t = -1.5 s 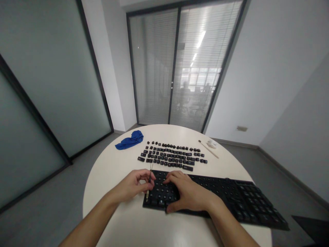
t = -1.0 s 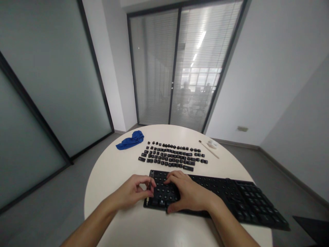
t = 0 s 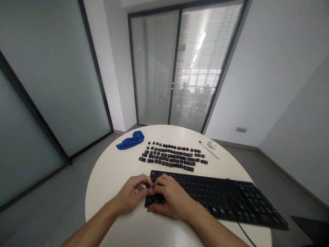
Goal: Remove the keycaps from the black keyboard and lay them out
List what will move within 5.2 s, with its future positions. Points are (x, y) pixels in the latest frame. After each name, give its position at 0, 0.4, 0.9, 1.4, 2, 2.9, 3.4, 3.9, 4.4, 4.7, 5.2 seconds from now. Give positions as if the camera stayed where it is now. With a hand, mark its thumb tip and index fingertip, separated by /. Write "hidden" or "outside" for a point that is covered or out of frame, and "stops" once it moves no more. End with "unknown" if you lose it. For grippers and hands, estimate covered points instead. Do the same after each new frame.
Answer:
wire keycap puller: (147, 185) (147, 183) (148, 183) (150, 185) (150, 189) (148, 191) (147, 190) (147, 190) (145, 184) (144, 175) (133, 163)
small black keycap: (148, 203) (148, 203) (148, 203) (148, 203) hidden hidden hidden hidden (154, 194) (153, 188) (158, 179)
left hand: (152, 190)/(152, 188) (152, 189)/(153, 187) (152, 188)/(152, 186) (154, 192)/(153, 191) (155, 197)/(154, 197) (152, 196)/(154, 199) (151, 193)/(152, 195) (152, 195)/(153, 196) (150, 185)/(151, 185) (147, 176)/(149, 171) (135, 162)/(136, 157)
right hand: (149, 214)/(150, 198) (149, 214)/(151, 198) (149, 215)/(150, 198) (150, 213)/(151, 197) (152, 212)/(153, 196) (152, 209)/(154, 199) (153, 203)/(153, 199) (153, 201)/(154, 199) (154, 198)/(154, 195) (153, 192)/(152, 190) (156, 183)/(156, 178)

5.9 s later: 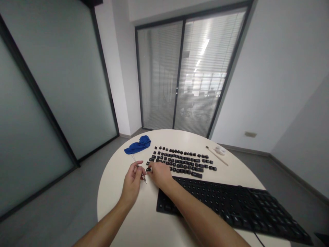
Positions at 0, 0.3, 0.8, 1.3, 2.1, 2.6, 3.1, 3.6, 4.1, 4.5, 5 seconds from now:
wire keycap puller: (138, 168) (139, 168) (141, 169) (159, 183) (169, 193) (168, 209) (166, 196) (162, 187) (159, 185) stops
small black keycap: (168, 209) (168, 209) (168, 209) (168, 209) (168, 209) (168, 207) (169, 205) (169, 203) (169, 190) (172, 187) (167, 180)
left hand: (141, 165)/(143, 163) (142, 167)/(143, 164) (143, 168)/(144, 165) (164, 186)/(164, 182) (173, 197)/(175, 191) (172, 212)/(173, 209) (170, 204)/(172, 206) (170, 194)/(169, 195) (165, 189)/(168, 187) (162, 186)/(163, 183) (162, 190)/(164, 190)
right hand: (150, 171)/(150, 168) (147, 171)/(149, 168) (146, 170)/(149, 167) (175, 188)/(175, 188) (181, 220)/(176, 201) (178, 221)/(175, 202) (171, 213)/(173, 207) (170, 208)/(169, 205) (171, 193)/(171, 191) (172, 191)/(171, 186) (168, 183)/(166, 178)

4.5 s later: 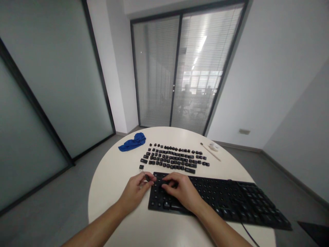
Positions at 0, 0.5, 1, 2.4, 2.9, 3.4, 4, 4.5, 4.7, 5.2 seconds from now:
wire keycap puller: (147, 180) (148, 182) (147, 187) (160, 186) (165, 185) (168, 196) (165, 195) (162, 187) (163, 194) (166, 199)
small black keycap: (163, 183) (159, 176) (150, 166) (148, 168) stops
left hand: (152, 181)/(154, 179) (152, 185)/(154, 185) (152, 191)/(154, 188) (165, 191)/(166, 186) (171, 190)/(173, 186) (173, 204)/(175, 195) (170, 202)/(169, 202) (169, 193)/(168, 193) (170, 203)/(169, 202) (171, 208)/(170, 207)
right hand: (163, 186)/(162, 182) (159, 178)/(157, 174) (150, 167)/(150, 165) (172, 194)/(171, 192) (176, 213)/(169, 194) (175, 211)/(170, 196) (169, 216)/(170, 201) stops

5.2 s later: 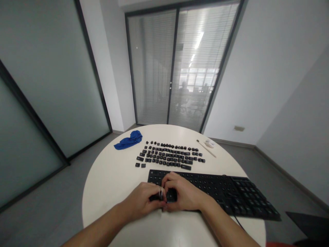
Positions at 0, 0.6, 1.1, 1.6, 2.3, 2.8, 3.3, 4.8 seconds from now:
wire keycap puller: (161, 196) (159, 192) (159, 187) (159, 200) (155, 182) (149, 175) (156, 193) (153, 192)
small black keycap: hidden hidden hidden hidden (164, 195) (166, 183) (156, 165) (147, 165)
left hand: (166, 205)/(165, 203) (165, 200)/(164, 201) (164, 193)/(163, 196) (164, 202)/(167, 203) (162, 184)/(161, 186) (153, 178)/(155, 177) (159, 202)/(156, 199) (156, 198)/(154, 196)
right hand: (165, 214)/(166, 199) (164, 213)/(164, 199) (165, 211)/(164, 200) (165, 207)/(166, 200) (164, 201)/(164, 196) (165, 187)/(165, 184) (157, 168)/(155, 165) (148, 165)/(150, 164)

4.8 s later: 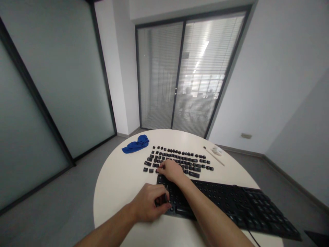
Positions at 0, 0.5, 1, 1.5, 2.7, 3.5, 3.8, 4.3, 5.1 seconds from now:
wire keycap puller: (167, 199) (167, 199) (168, 194) (175, 194) (193, 211) (187, 203) (186, 203) (187, 204) (189, 201)
left hand: (170, 205)/(167, 203) (170, 205)/(168, 203) (174, 203)/(175, 196) (182, 203)/(181, 195) (197, 224)/(195, 219) (191, 211)/(192, 212) (193, 210)/(193, 212) (193, 213)/(194, 214) (197, 212)/(197, 210)
right hand: (158, 170)/(159, 170) (160, 172)/(159, 169) (182, 194)/(177, 185) (202, 234)/(184, 199) (196, 236)/(184, 203) (196, 226)/(184, 219) (195, 226)/(184, 219) (196, 226)/(186, 220) (193, 229)/(192, 222)

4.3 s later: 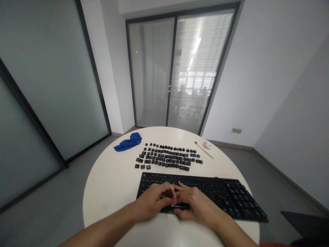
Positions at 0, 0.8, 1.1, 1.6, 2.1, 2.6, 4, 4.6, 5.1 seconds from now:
wire keycap puller: (171, 193) (173, 191) (174, 195) (172, 186) (169, 185) (169, 185) (170, 196) (168, 190) (166, 193)
long black space bar keycap: (173, 207) (173, 207) (173, 207) (173, 207) (173, 207) (173, 207) (173, 207) (175, 200) (174, 195)
left hand: (176, 201)/(177, 203) (179, 200)/(180, 198) (178, 205)/(178, 204) (178, 192)/(176, 194) (176, 185)/(174, 188) (176, 184)/(174, 188) (177, 205)/(177, 205) (175, 196)/(176, 196) (174, 201)/(177, 196)
right hand: (179, 213)/(170, 209) (175, 216)/(175, 210) (176, 216)/(177, 210) (177, 214)/(183, 208) (177, 215)/(176, 206) (177, 215)/(176, 207) (177, 213)/(175, 206) (178, 207)/(176, 203) (179, 200)/(179, 197)

